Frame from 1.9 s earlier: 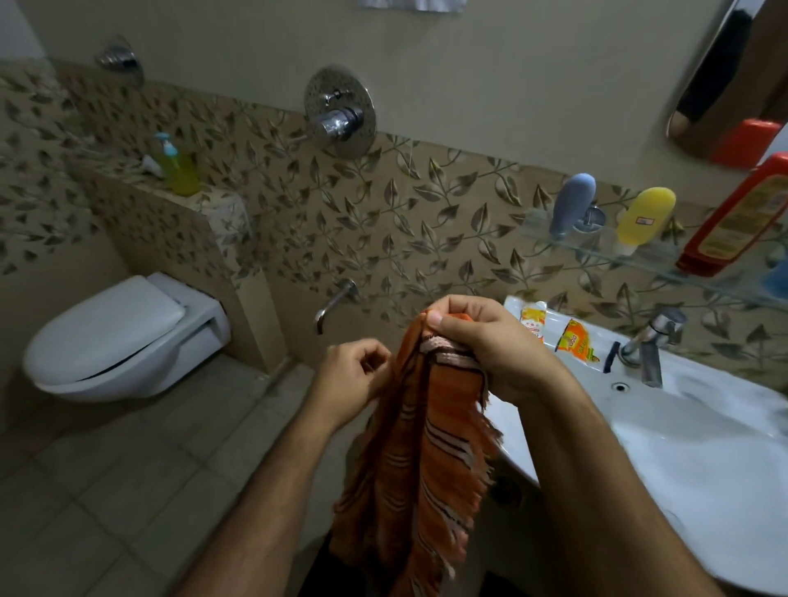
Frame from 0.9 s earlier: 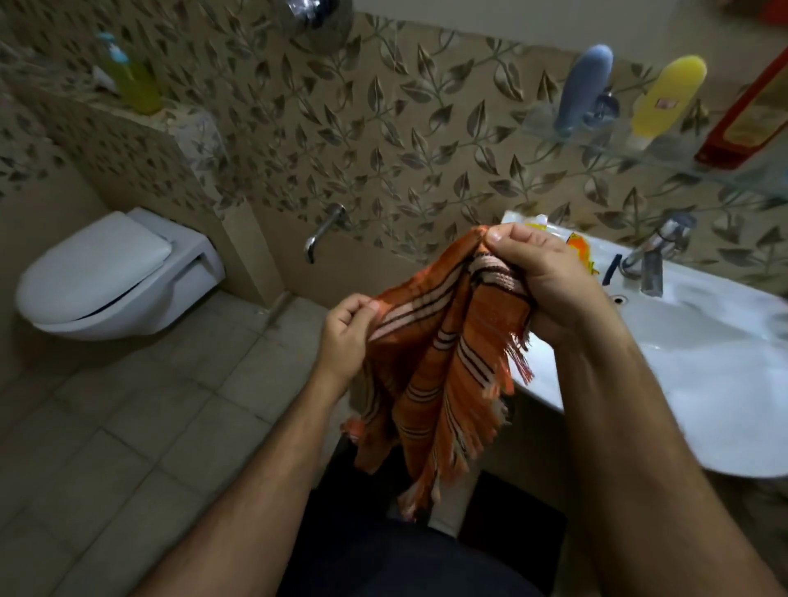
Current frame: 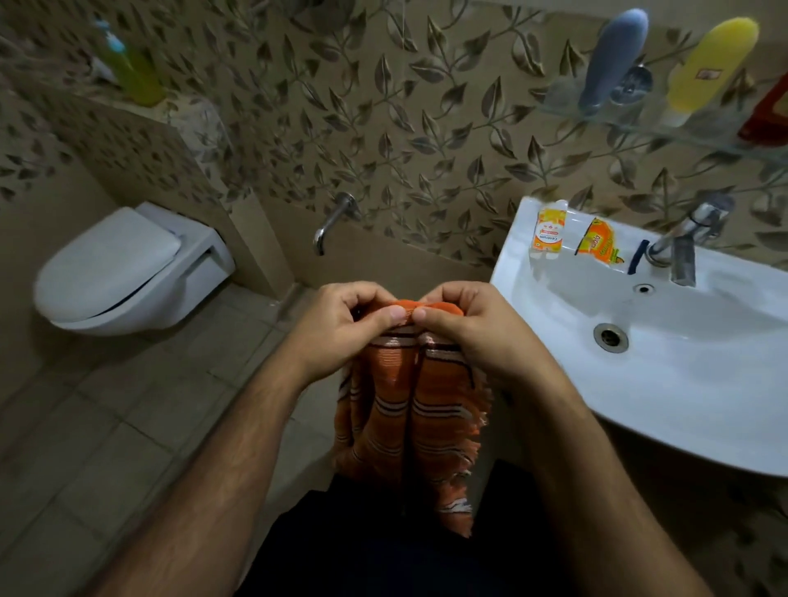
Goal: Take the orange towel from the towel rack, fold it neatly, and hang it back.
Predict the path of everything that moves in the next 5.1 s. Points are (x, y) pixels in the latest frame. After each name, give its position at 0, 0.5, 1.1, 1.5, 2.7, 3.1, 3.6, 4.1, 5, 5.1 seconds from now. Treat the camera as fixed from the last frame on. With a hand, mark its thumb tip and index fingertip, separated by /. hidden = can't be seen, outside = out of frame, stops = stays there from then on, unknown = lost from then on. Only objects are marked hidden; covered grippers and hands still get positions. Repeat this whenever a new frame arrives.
orange plaid towel: (412, 406) (404, 357) (320, 377) (312, 397) (319, 378) (338, 380) (365, 373) (340, 359) (354, 376) (360, 377)
left hand: (404, 308)/(404, 317) (357, 286)/(358, 300) (343, 289)/(346, 293) (330, 301)/(335, 307) (350, 288)/(359, 285) (311, 297)/(306, 305) (330, 317)/(306, 315) (333, 228)/(339, 237) (318, 307)/(325, 300) (332, 306)/(318, 293)
right hand: (412, 312)/(414, 321) (454, 260)/(452, 254) (360, 292)/(364, 285) (332, 316)/(347, 319) (353, 305)/(353, 302) (393, 265)/(396, 270) (448, 243)/(448, 249) (420, 258)/(415, 229) (400, 248)/(388, 249) (414, 246)/(403, 247)

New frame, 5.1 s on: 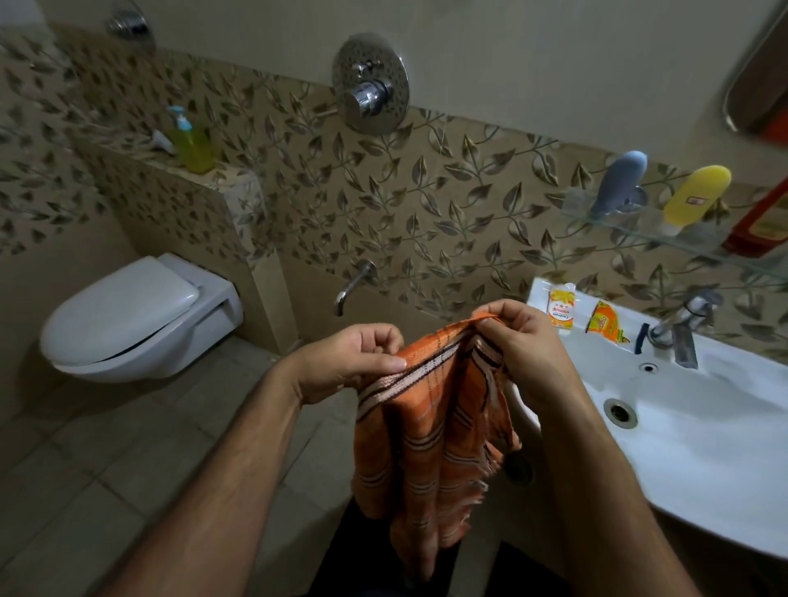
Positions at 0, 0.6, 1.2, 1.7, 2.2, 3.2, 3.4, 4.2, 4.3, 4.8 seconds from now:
orange plaid towel: (431, 437) (427, 421) (434, 420) (402, 455) (409, 427) (397, 428) (393, 439) (397, 426) (400, 425) (384, 436)
left hand: (411, 369)/(396, 357) (400, 365)/(377, 364) (401, 350)/(398, 354) (449, 340)/(446, 343) (396, 352)/(398, 353) (405, 327)/(409, 332) (425, 334)/(430, 335) (419, 332)/(419, 335) (420, 330)/(418, 334) (425, 321)/(426, 320)
right hand: (476, 320)/(470, 321) (524, 319)/(514, 317) (520, 313)/(512, 309) (440, 354)/(431, 331) (478, 325)/(473, 328) (467, 337)/(459, 324) (435, 353)/(429, 320) (428, 357)/(424, 312) (421, 358)/(419, 317) (419, 348)/(424, 307)

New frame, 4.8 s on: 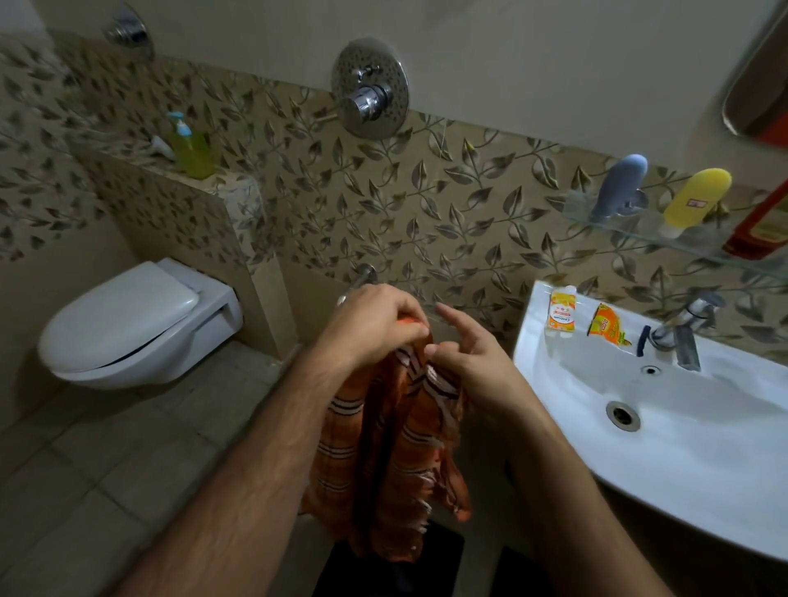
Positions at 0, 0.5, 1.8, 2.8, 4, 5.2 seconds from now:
orange plaid towel: (388, 443) (399, 419) (392, 432) (435, 437) (398, 402) (426, 409)
left hand: (428, 326)/(429, 326) (394, 313)/(390, 317) (432, 297)/(432, 300) (440, 298)/(453, 322) (426, 242)/(410, 274) (330, 244)/(334, 267)
right hand: (423, 354)/(427, 312) (460, 338)/(455, 342) (451, 338)/(428, 329) (443, 303)/(454, 338) (453, 357)/(451, 341) (473, 322)/(463, 328)

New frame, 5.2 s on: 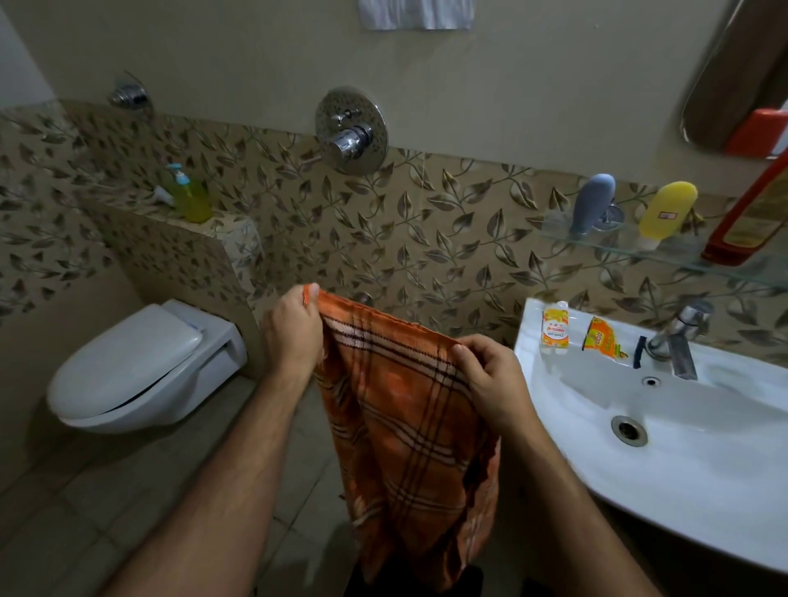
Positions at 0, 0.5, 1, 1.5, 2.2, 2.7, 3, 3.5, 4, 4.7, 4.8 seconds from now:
orange plaid towel: (412, 437) (437, 437) (359, 418) (356, 405) (417, 412) (412, 449) (377, 455) (361, 428) (396, 436) (391, 457) (385, 451)
left hand: (311, 281)/(318, 302) (318, 318)/(334, 342) (310, 267)/(308, 297) (357, 234)/(343, 269) (302, 324)/(310, 347) (412, 363)/(428, 336) (403, 344)/(403, 349) (350, 305)/(352, 311) (364, 348)/(360, 312) (428, 362)/(425, 365) (421, 359)/(418, 361)
right hand: (454, 347)/(445, 353) (467, 330)/(465, 348) (431, 382)/(448, 386) (441, 398)/(433, 395) (444, 322)/(444, 346) (417, 349)/(417, 360) (428, 366)/(430, 356) (446, 371)/(438, 374) (436, 340)/(434, 355) (470, 377)/(470, 376) (484, 381)/(477, 381)

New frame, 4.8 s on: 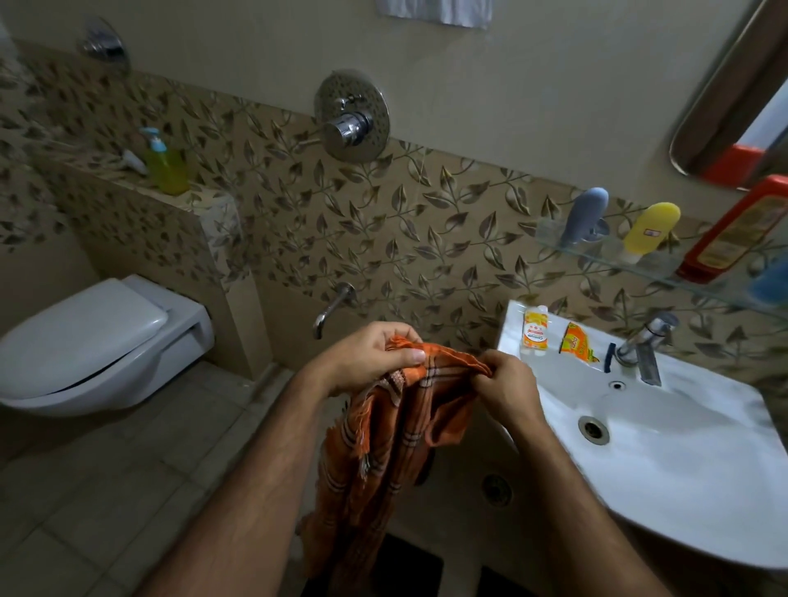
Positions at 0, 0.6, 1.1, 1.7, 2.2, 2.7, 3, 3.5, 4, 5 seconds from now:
orange plaid towel: (382, 443) (391, 418) (398, 458) (393, 441) (397, 428) (404, 461) (397, 471) (381, 442) (382, 428) (431, 393)
left hand: (427, 353)/(423, 356) (361, 317)/(362, 311) (374, 333)/(374, 326) (397, 326)/(399, 331) (404, 319)/(404, 325) (420, 332)/(425, 340) (424, 340)/(425, 350) (401, 330)/(409, 359) (380, 299)/(384, 305) (390, 270)/(397, 275)
right hand: (479, 378)/(472, 378) (459, 377)/(449, 342) (458, 354)/(452, 346) (441, 378)/(430, 347) (427, 346)/(433, 357) (417, 348)/(426, 358) (418, 347)/(431, 361) (405, 353)/(416, 363) (403, 367)/(419, 372) (503, 401)/(514, 413)

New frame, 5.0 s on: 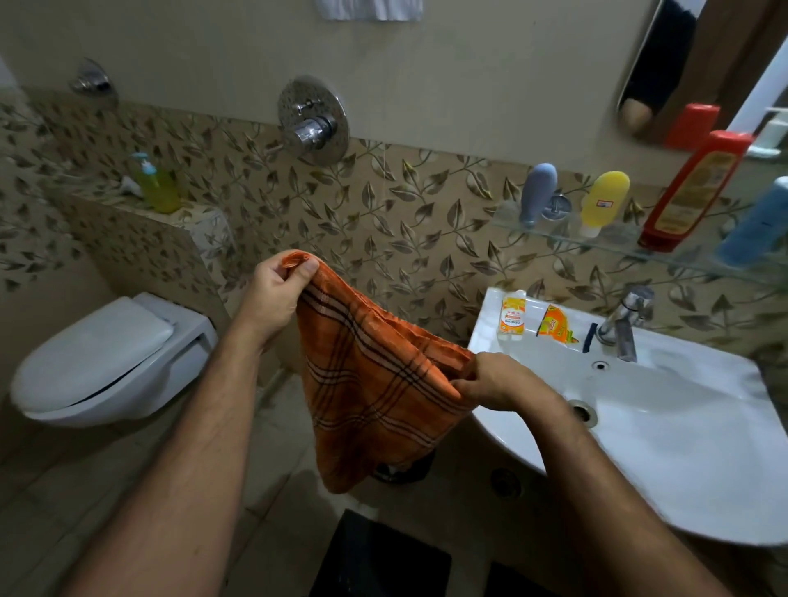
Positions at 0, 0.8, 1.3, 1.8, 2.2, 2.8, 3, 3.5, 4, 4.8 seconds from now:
orange plaid towel: (369, 375) (381, 394) (379, 414) (348, 417) (349, 395) (322, 387) (317, 359) (347, 350) (327, 330) (351, 387)
left hand: (315, 258)/(321, 262) (322, 274)/(330, 279) (247, 329)/(255, 329) (220, 312)/(229, 316) (197, 290)/(211, 296) (205, 252)/(222, 269) (167, 221)/(212, 239) (263, 287)/(284, 288) (287, 202)/(296, 215) (220, 280)/(302, 304)
right hand: (450, 381)/(465, 393) (494, 397)/(504, 405) (500, 346)/(469, 347) (454, 350)/(454, 346) (447, 282)/(435, 297) (409, 303)/(402, 293) (401, 228)/(385, 231) (429, 195)/(420, 214) (424, 292)/(419, 281) (418, 261)/(433, 275)

